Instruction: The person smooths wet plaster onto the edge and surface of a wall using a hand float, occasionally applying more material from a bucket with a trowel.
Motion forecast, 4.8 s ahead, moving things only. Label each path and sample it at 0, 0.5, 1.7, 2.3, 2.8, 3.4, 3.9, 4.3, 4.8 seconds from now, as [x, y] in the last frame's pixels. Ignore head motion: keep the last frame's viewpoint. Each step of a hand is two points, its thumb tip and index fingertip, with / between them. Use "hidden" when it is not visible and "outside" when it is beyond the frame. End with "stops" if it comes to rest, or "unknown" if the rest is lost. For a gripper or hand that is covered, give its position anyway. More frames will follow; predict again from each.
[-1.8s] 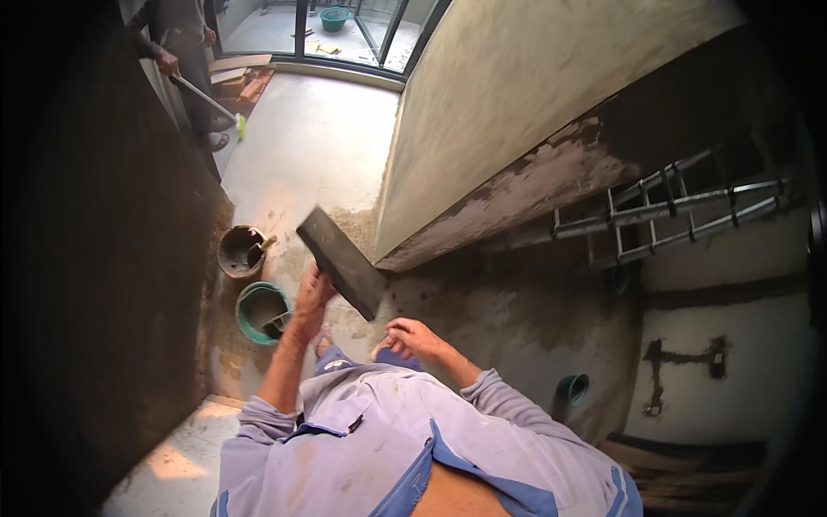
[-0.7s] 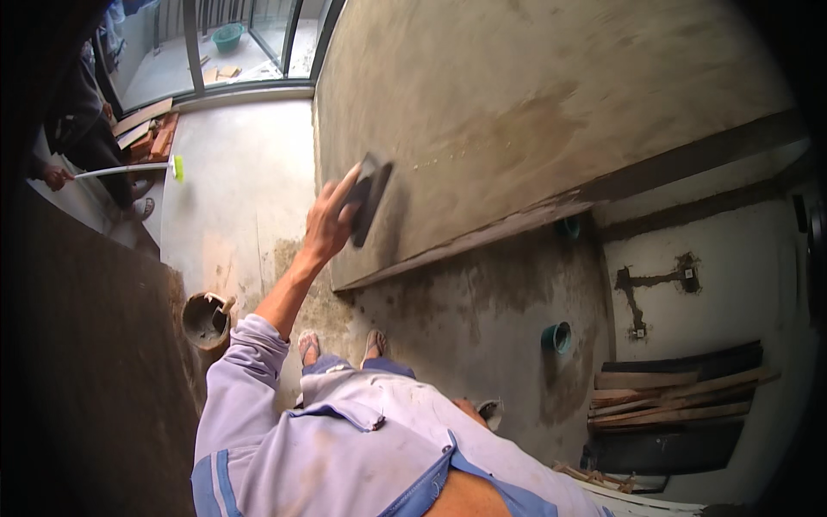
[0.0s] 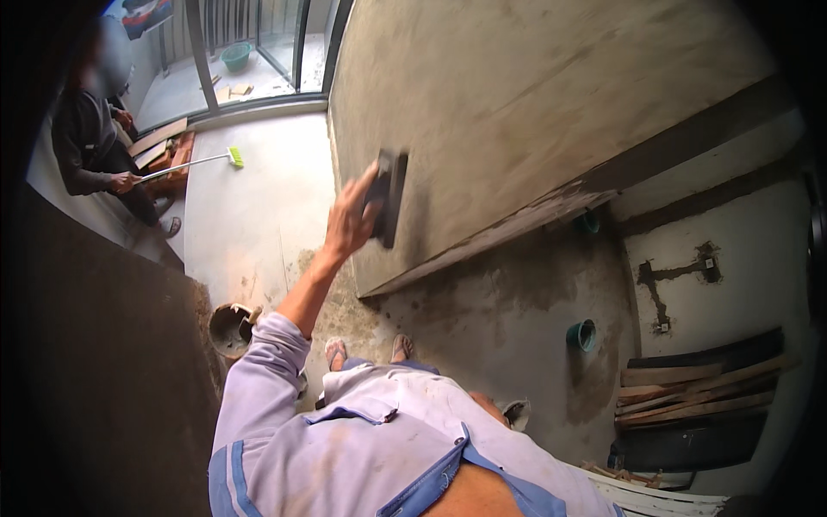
dark gray hand float: [388, 198] [358, 226] [409, 202] outside outside [626, 57] [638, 94] hidden [542, 162]
left hand: [378, 205]/[377, 168] [362, 223]/[354, 199] [405, 183]/[397, 171] outside unknown
right hand: [463, 402]/[461, 397] [466, 393]/[463, 388] [451, 392]/[448, 398] [458, 332]/[454, 329] [458, 368]/[457, 368] [454, 360]/[452, 362] [447, 374]/[448, 378] [456, 357]/[454, 360] [447, 361]/[447, 360]

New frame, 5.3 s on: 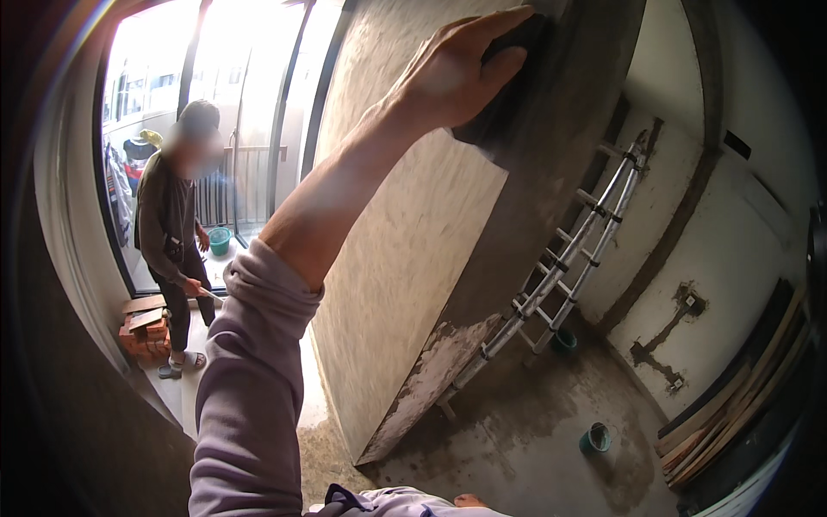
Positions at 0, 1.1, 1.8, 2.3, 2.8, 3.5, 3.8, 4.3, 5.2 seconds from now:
dark gray hand float: [510, 84] [515, 86] [445, 206] [485, 148] [356, 405] [282, 413] [331, 507] [341, 468] [349, 452]
left hand: [522, 56]/[526, 7] [515, 71]/[519, 23] [422, 202]/[421, 170] [465, 157]/[464, 120] [348, 392]/[337, 382] [280, 409]/[278, 401] [323, 503]/[320, 503] [334, 466]/[330, 462] [342, 451]/[343, 449]
right hand: [454, 501]/[455, 502] [455, 494]/[456, 498] [454, 483]/[454, 488] [451, 500]/[451, 504] [447, 505]/[446, 507] [440, 514]/[436, 512] [450, 513]/[454, 514] [439, 423]/[437, 408] [401, 436]/[412, 419]

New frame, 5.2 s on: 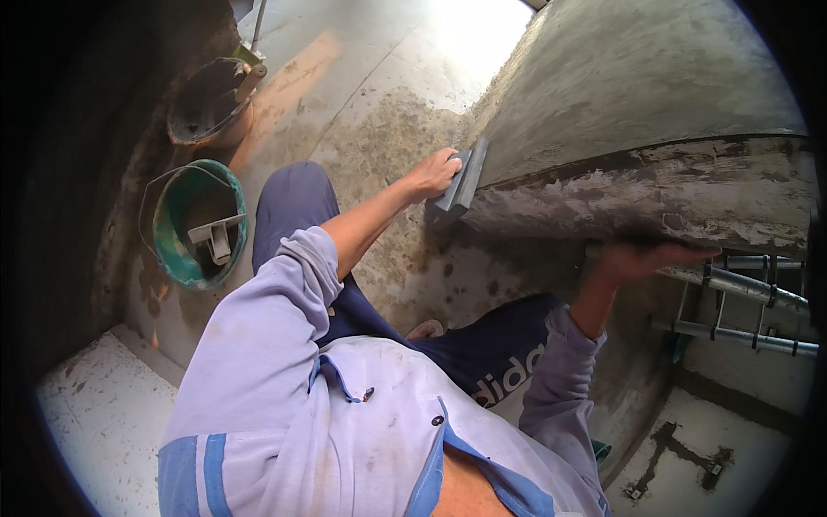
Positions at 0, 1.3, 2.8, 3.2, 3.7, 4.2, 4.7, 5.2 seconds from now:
dark gray hand float: [463, 177] [541, 142] [487, 165] [487, 183] [592, 104] [527, 164] [439, 144] [492, 179]
left hand: [458, 162]/[458, 164] [534, 114]/[536, 121] [468, 164]/[479, 139] [488, 160]/[487, 143] [591, 68]/[583, 87] [522, 135]/[522, 139] [439, 119]/[444, 117] [485, 155]/[484, 170]
right hand: [679, 249]/[718, 246] [668, 220]/[713, 237] [668, 217]/[708, 243] [665, 218]/[705, 243] [662, 212]/[705, 229] stops

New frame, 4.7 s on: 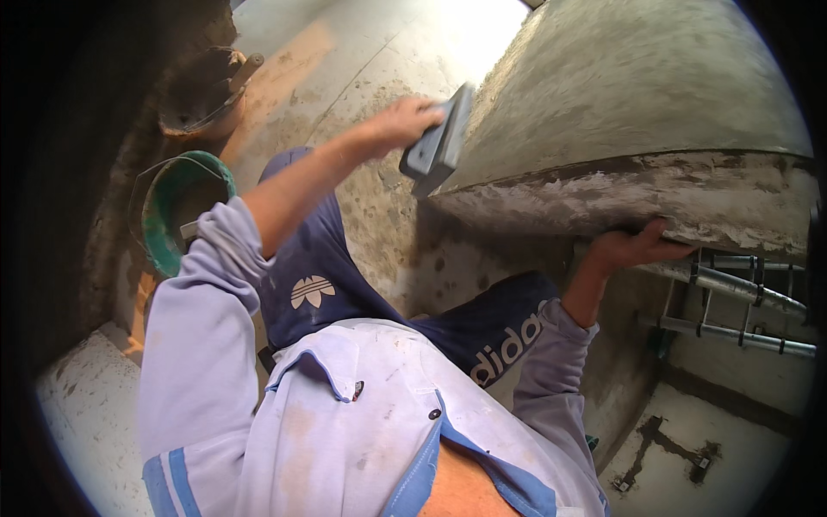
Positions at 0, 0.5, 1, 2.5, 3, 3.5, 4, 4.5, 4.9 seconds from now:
dark gray hand float: [439, 140] [491, 176] [424, 157] [148, 265] [194, 72] [506, 163] [511, 169] [517, 158] [441, 178]
left hand: [441, 115]/[444, 113] [485, 152]/[483, 167] [414, 122]/[416, 119] [138, 252]/[140, 244] [170, 104]/[177, 72] [472, 162]/[499, 135] [475, 168]/[518, 144] [484, 162]/[525, 129] [424, 178]/[449, 150]
right hand: [665, 218]/[701, 233] [663, 218]/[700, 234] [656, 216]/[692, 240] [664, 221]/[690, 239] [653, 224]/[688, 245] [658, 228]/[690, 252] [663, 228]/[693, 244] stops

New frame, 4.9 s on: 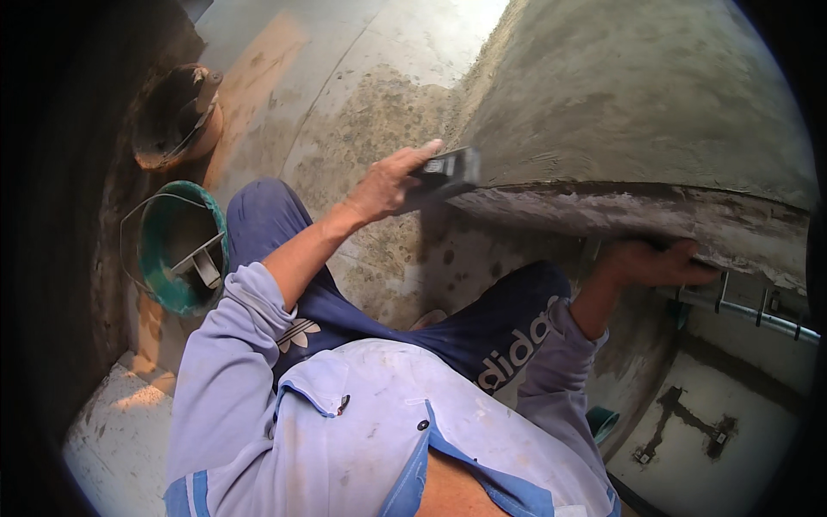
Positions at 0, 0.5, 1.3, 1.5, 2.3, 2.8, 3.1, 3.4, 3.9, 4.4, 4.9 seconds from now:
dark gray hand float: [437, 178] [476, 172] [445, 193] [465, 189] [434, 231] [522, 223] [451, 224] [471, 199] [452, 186] [473, 176] [411, 144]
left hand: [418, 179]/[442, 146] [447, 174]/[474, 149] [438, 173]/[443, 165] [454, 163]/[461, 158] [433, 234]/[422, 219] [517, 243]/[498, 221] [462, 238]/[443, 237] [468, 210]/[456, 213] [424, 188]/[444, 166] [451, 172]/[465, 155] [395, 143]/[409, 131]
right hand: [698, 246]/[725, 251] [700, 247]/[726, 249] [696, 243]/[727, 250] [689, 236]/[722, 248] [680, 230]/[719, 236] [625, 314]/[652, 306] [609, 324]/[629, 318] [584, 326]/[609, 314] [571, 333]/[597, 321] [559, 322]/[587, 308] [558, 315]/[586, 300]

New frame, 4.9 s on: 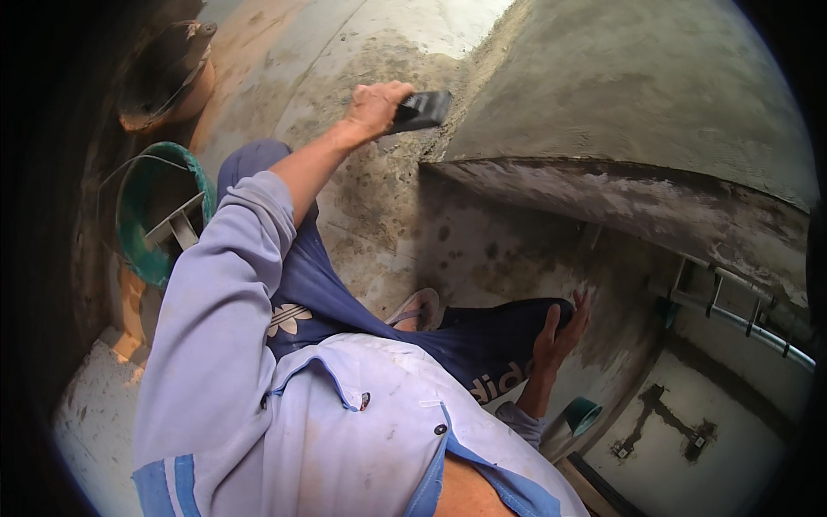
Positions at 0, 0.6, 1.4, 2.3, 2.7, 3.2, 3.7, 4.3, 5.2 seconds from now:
dark gray hand float: [416, 111] [467, 149] [429, 129] [485, 176] [558, 257] [625, 241] [673, 274] hidden hidden
left hand: [399, 109]/[415, 97] [440, 155]/[478, 114] [411, 120]/[433, 102] [479, 190]/[456, 186] [555, 271]/[546, 232] [607, 278]/[601, 233] [643, 303]/[646, 252] unknown
right hand: [559, 305]/[588, 291] [547, 294]/[573, 276] [542, 292]/[568, 272] [540, 289]/[563, 270] [542, 299]/[567, 282] [547, 292]/[572, 277] [600, 327]/[635, 334] unknown

